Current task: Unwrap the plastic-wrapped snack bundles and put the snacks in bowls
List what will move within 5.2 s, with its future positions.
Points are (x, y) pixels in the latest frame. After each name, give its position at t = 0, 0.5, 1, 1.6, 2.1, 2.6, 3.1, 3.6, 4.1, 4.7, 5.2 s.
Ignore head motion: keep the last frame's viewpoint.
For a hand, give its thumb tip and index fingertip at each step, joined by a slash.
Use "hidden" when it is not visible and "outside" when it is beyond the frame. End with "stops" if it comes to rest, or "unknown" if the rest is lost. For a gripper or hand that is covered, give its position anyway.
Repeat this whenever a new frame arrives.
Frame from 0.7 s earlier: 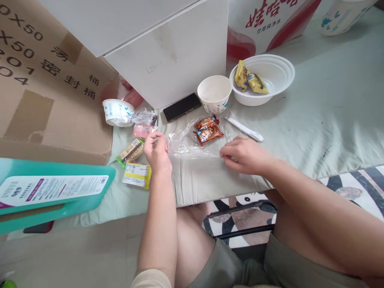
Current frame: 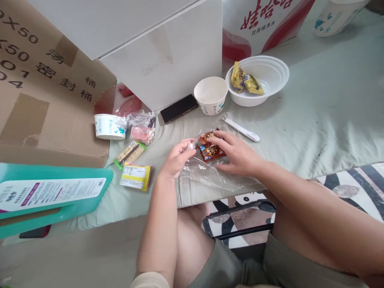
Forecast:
brown snack packets: (211, 146) (218, 139) (249, 116) (260, 71) stops
clear plastic wrap: (207, 166) (206, 159) (207, 151) (207, 153) (215, 172) (219, 156) (218, 156) (217, 157) (218, 158) (221, 158) (223, 158)
left hand: (198, 150)/(199, 148) (181, 147)/(184, 145) (178, 146)/(179, 147) (176, 147)/(179, 144) (173, 154)/(178, 150) (188, 143)/(178, 142) (177, 138)/(176, 140) (169, 129)/(168, 138) (176, 135)/(173, 138) (176, 136)/(175, 137) (175, 133)/(173, 140)
right hand: (217, 163)/(204, 141) (210, 153)/(209, 131) (247, 111)/(249, 110) (245, 111)/(250, 107) (220, 143)/(221, 127) (244, 116)/(250, 118) (246, 117)/(252, 118) (252, 112)/(258, 115) (252, 115)/(256, 117) (254, 116)/(258, 119) (255, 116)/(259, 119)

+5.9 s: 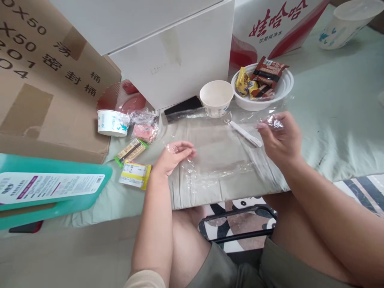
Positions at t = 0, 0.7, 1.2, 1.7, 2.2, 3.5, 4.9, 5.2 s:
clear plastic wrap: (219, 142) (221, 140) (224, 144) (216, 147) (214, 145) (213, 144) (214, 164) (218, 155)
left hand: (194, 150)/(189, 146) (178, 140)/(177, 136) (180, 147)/(174, 147) (177, 149)/(184, 144) (176, 137)/(175, 140) (175, 144)/(164, 128) (190, 139)/(186, 134) (212, 146)/(212, 145)
right hand: (256, 124)/(264, 126) (250, 128)/(257, 129) (263, 128)/(277, 133) (259, 136)/(256, 145) (260, 126)/(252, 136) (249, 130)/(254, 112) (227, 153)/(221, 155) (230, 139)/(225, 139)

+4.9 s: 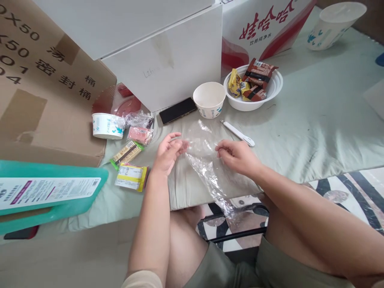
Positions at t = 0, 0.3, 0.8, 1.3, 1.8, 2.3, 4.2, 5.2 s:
clear plastic wrap: (208, 164) (212, 155) (216, 153) (213, 155) (205, 149) (207, 149) (212, 144) (219, 140)
left hand: (184, 141)/(180, 136) (204, 147)/(206, 146) (202, 148)/(200, 151) (187, 145)/(192, 145) (192, 147)/(185, 134) (197, 146)/(195, 143) (223, 166)/(222, 168) unknown
right hand: (221, 153)/(215, 155) (223, 139)/(218, 139) (232, 141)/(230, 149) (235, 135)/(233, 120) (215, 149)/(223, 151) (215, 147)/(211, 143) (216, 142)/(219, 141) (224, 136)/(226, 136)

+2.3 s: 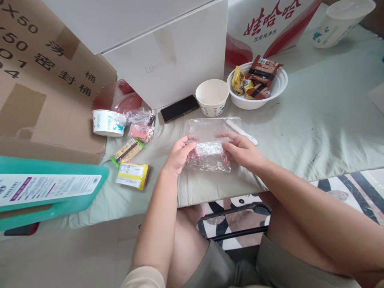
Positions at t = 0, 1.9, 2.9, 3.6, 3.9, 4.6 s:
clear plastic wrap: (209, 147) (215, 142) (223, 138) (197, 68) (217, 87) (216, 94)
left hand: (200, 144)/(197, 141) (227, 165)/(226, 167) unknown
right hand: (218, 145)/(213, 141) (219, 140)/(222, 139) (227, 134)/(229, 134) (235, 121)/(233, 123) (232, 124)/(230, 128) (225, 131)/(225, 134)

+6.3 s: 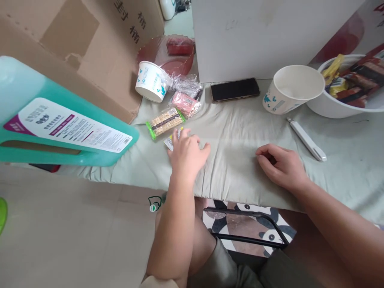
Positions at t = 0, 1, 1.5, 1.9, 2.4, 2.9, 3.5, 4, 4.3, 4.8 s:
pink and yellow snack packets: (174, 141) (267, 149) (284, 132) (279, 126) (282, 118) (236, 112) (277, 135) (294, 150) (294, 137) (293, 138)
clear plastic wrap: (174, 141) (263, 149) (278, 132) (274, 127) (277, 119) (234, 112) (272, 133) (279, 145) (282, 135) (279, 136)
white utility knife: (307, 139) (304, 131) (299, 132) (288, 143) (292, 148) (300, 137) (315, 126) (363, 131) stops
left hand: (208, 144)/(202, 147) (258, 146)/(247, 123) (258, 115)/(256, 122) (265, 133)/(251, 115) (266, 127)/(233, 98) (227, 113)/(206, 100) (250, 137)/(250, 125) (247, 126)/(241, 129) (219, 122)/(217, 126) (236, 134)/(235, 135)
right hand: (260, 157)/(258, 158) (297, 140)/(297, 134) (288, 143)/(285, 143) (270, 146)/(269, 148) (263, 151)/(268, 162) (276, 147)/(272, 153) (311, 134)/(304, 119) (294, 146)/(283, 145) (325, 138)/(315, 139) (304, 143)/(299, 148)

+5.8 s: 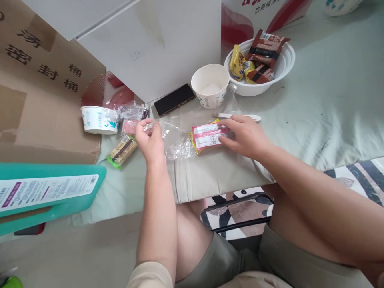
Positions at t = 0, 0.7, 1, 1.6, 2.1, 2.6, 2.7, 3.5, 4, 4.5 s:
pink and yellow snack packets: (210, 135) (211, 137) (211, 137) (209, 141) (215, 137) (255, 110) (264, 105) (268, 53) stops
clear plastic wrap: (189, 138) (186, 142) (187, 141) (188, 139) (191, 140) (201, 140) (203, 141) (202, 143) (205, 144) (196, 136)
left hand: (156, 122)/(152, 121) (168, 126)/(160, 123) (173, 132)/(174, 135) (196, 141)/(185, 144) (199, 151)/(184, 148) (179, 129)/(173, 133) (181, 129)/(175, 133) (185, 130)/(181, 134) (175, 132)/(174, 131) (168, 127)/(167, 127)
right hand: (221, 134)/(216, 128) (222, 147)/(219, 147) (220, 161)/(221, 164) (219, 151)/(210, 139) (214, 147)/(206, 123) (247, 112)/(240, 104) (264, 92)/(256, 91) (217, 140)/(219, 116) (229, 128)/(231, 116) (225, 122)/(233, 120)

